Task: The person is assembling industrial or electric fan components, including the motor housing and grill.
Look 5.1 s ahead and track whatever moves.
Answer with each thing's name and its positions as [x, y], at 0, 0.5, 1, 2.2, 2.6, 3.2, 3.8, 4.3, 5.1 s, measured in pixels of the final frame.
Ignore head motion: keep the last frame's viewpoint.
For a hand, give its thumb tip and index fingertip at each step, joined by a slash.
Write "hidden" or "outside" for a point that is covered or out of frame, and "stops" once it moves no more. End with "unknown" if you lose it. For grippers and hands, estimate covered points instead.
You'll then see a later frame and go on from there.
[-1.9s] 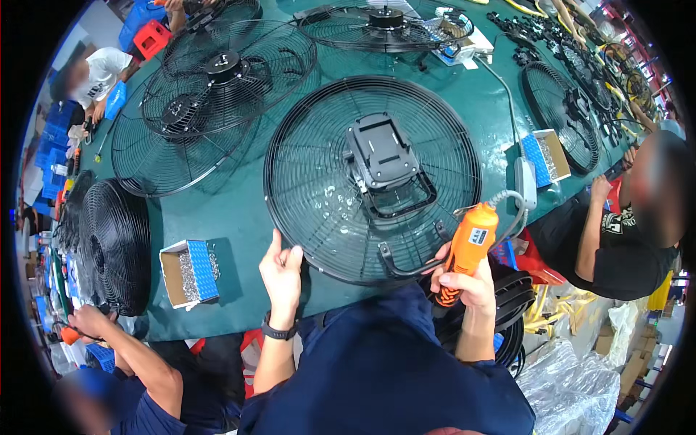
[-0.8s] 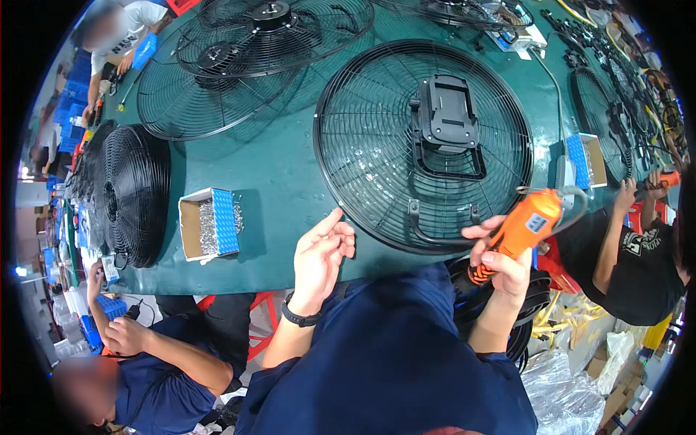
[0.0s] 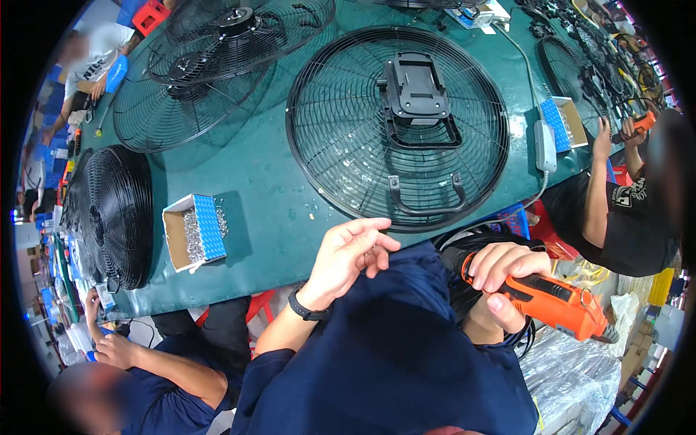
orange electric screwdriver: [535, 297] [542, 309] [542, 315] [487, 327] [469, 333] [443, 341] [427, 330] [427, 314] [540, 234]
handful of small silver screws: hidden hidden hidden [382, 266] [384, 267] [388, 269] [391, 266] [387, 269] [355, 262]
left hand: [372, 230]/[388, 224] [365, 216]/[382, 209] [375, 209]/[394, 208] [375, 253]/[390, 260] [376, 258]/[391, 265] [394, 245]/[406, 255] [397, 242]/[409, 254] [392, 247]/[402, 254] [358, 247]/[376, 245]
right hand: [493, 302]/[519, 270] [491, 304]/[518, 281] [501, 311]/[527, 288] [453, 343]/[492, 321] unknown

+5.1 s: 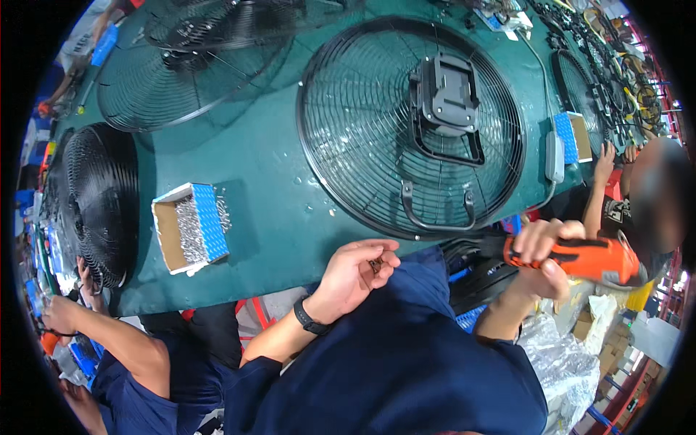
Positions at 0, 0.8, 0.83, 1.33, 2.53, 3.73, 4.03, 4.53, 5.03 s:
orange electric screwdriver: [565, 257] [585, 212] [585, 211] [574, 177] [575, 183] [572, 182] [569, 179] [564, 232] [583, 268]
black fan grill assembly with motor housing and handle: [411, 127] [416, 125] [420, 126] [411, 133] [398, 135] [400, 119] [407, 123] stops
left hand: [381, 248]/[397, 247] [410, 210]/[421, 215] [412, 210]/[423, 216] [351, 204]/[346, 212] [277, 122]/[280, 113] [293, 129]/[286, 111] [282, 188]/[274, 169] [296, 156]/[305, 143] [334, 216]/[334, 231]
right hand: [549, 266]/[566, 224] [566, 191]/[582, 186] [567, 189]/[583, 184] [555, 172]/[565, 162] [554, 175]/[565, 167] [554, 173]/[568, 162] [546, 171]/[562, 164] [541, 215]/[560, 205] [554, 268]/[574, 245]

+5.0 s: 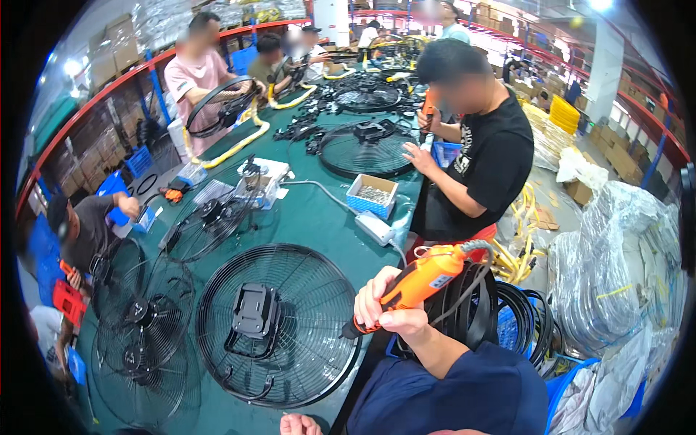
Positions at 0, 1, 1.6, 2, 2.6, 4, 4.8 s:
orange electric screwdriver: [411, 287] [363, 364] [352, 374] [354, 376] [353, 382] [296, 382] [300, 383]
left hand: [287, 414]/[297, 421] [325, 404]/[326, 398] [328, 405]/[338, 401] [329, 405]/[339, 404] [333, 401]/[342, 398] [340, 396]/[332, 394] [341, 393]/[330, 394]
right hand: [386, 321]/[379, 294] [368, 386]/[349, 358] [363, 395]/[339, 366] [367, 394]/[343, 368] [364, 401]/[341, 375] [299, 410]/[277, 385] [306, 407]/[288, 381]

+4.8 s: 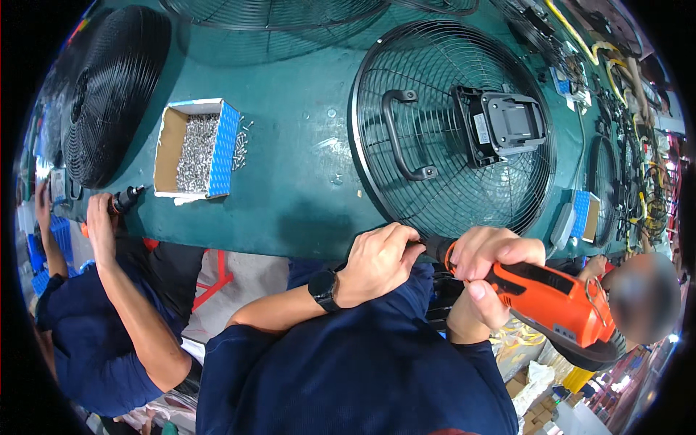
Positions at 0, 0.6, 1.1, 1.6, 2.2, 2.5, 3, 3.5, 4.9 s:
orange electric screwdriver: [529, 290] [511, 301] [552, 306] [577, 247] [573, 234] [570, 211] [577, 232] [578, 225] [568, 240]
black fan grill assembly with motor housing and handle: [450, 133] [450, 133] [450, 133] [450, 133] [456, 138] [444, 151] [453, 141] stops
left hand: [415, 247]/[414, 239] [416, 248]/[408, 240] [419, 242]/[403, 237] [396, 214]/[391, 206] [359, 110]/[356, 75] [354, 64]/[361, 41] [335, 225]/[307, 177] [368, 229]/[325, 171] [174, 167]/[206, 141]
right hand: [472, 288]/[508, 253] [458, 301]/[488, 274] [527, 311]/[558, 282] [568, 232]/[580, 228] [562, 224]/[576, 217] [555, 207]/[570, 197] [562, 220]/[578, 210] [564, 216]/[576, 202] [559, 226]/[573, 219]

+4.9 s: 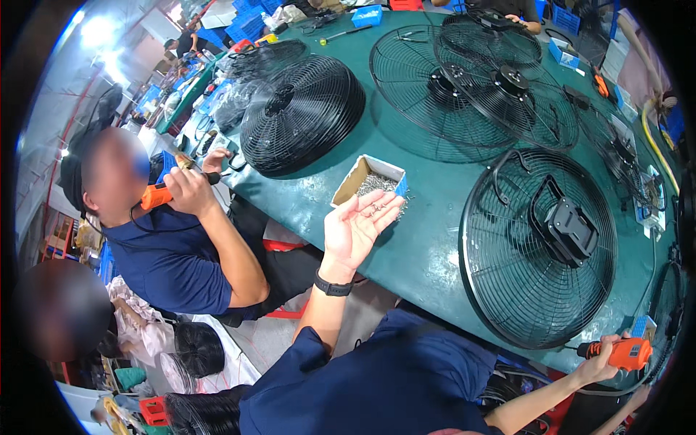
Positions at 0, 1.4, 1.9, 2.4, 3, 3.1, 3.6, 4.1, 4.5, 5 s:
orange electric screwdriver: [617, 352] [604, 389] [603, 391] [598, 410] [591, 428] [584, 431] [550, 399] [553, 394] [550, 394] [545, 388]
handful of small silver screws: [375, 209] [354, 182] hidden hidden hidden hidden hidden hidden hidden hidden
left hand: [356, 195]/[383, 191] [368, 179]/[365, 171] [360, 175]/[362, 178] [362, 179]/[367, 175] [368, 191]/[374, 186] [396, 224]/[402, 219] [475, 326]/[474, 335] [474, 329]/[473, 339] [479, 329]/[482, 338] [487, 326]/[487, 338]
right hand: [611, 338]/[625, 333] [608, 372]/[617, 371] [607, 373]/[615, 372] [602, 390]/[612, 386] [591, 424]/[613, 412] [583, 431]/[613, 416] [523, 406]/[563, 393] [522, 397]/[561, 380] [519, 395]/[558, 379] [512, 376]/[553, 361]

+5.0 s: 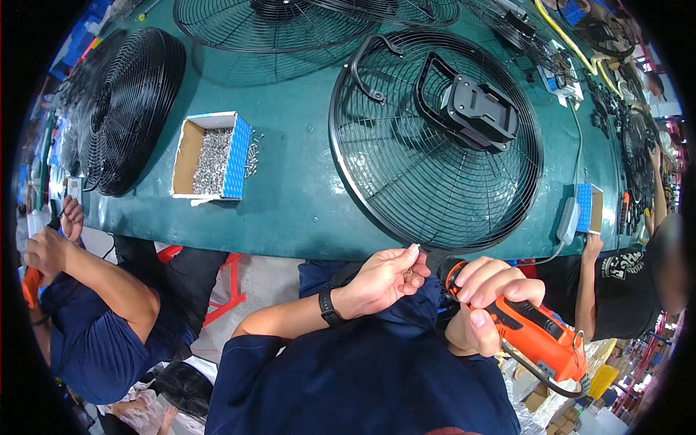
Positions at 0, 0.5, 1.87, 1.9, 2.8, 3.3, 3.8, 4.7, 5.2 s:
orange electric screwdriver: [519, 322] [513, 295] [506, 300] [505, 300] [501, 284] [546, 295] [557, 307] [582, 282] [543, 198]
left hand: [414, 247]/[420, 261] [411, 268]/[424, 266] [415, 255]/[415, 248] [415, 255]/[415, 248] [414, 255]/[408, 243] [269, 178]/[279, 164] [216, 147]/[221, 146] [400, 238]/[404, 235] [360, 216]/[361, 214]
right hand: [471, 316]/[518, 290] [447, 286]/[487, 254] [459, 297]/[502, 261] [458, 297]/[500, 262] [451, 288]/[481, 252] [531, 297]/[555, 262] [537, 308]/[564, 278] [559, 275]/[577, 254] [538, 206]/[532, 190]

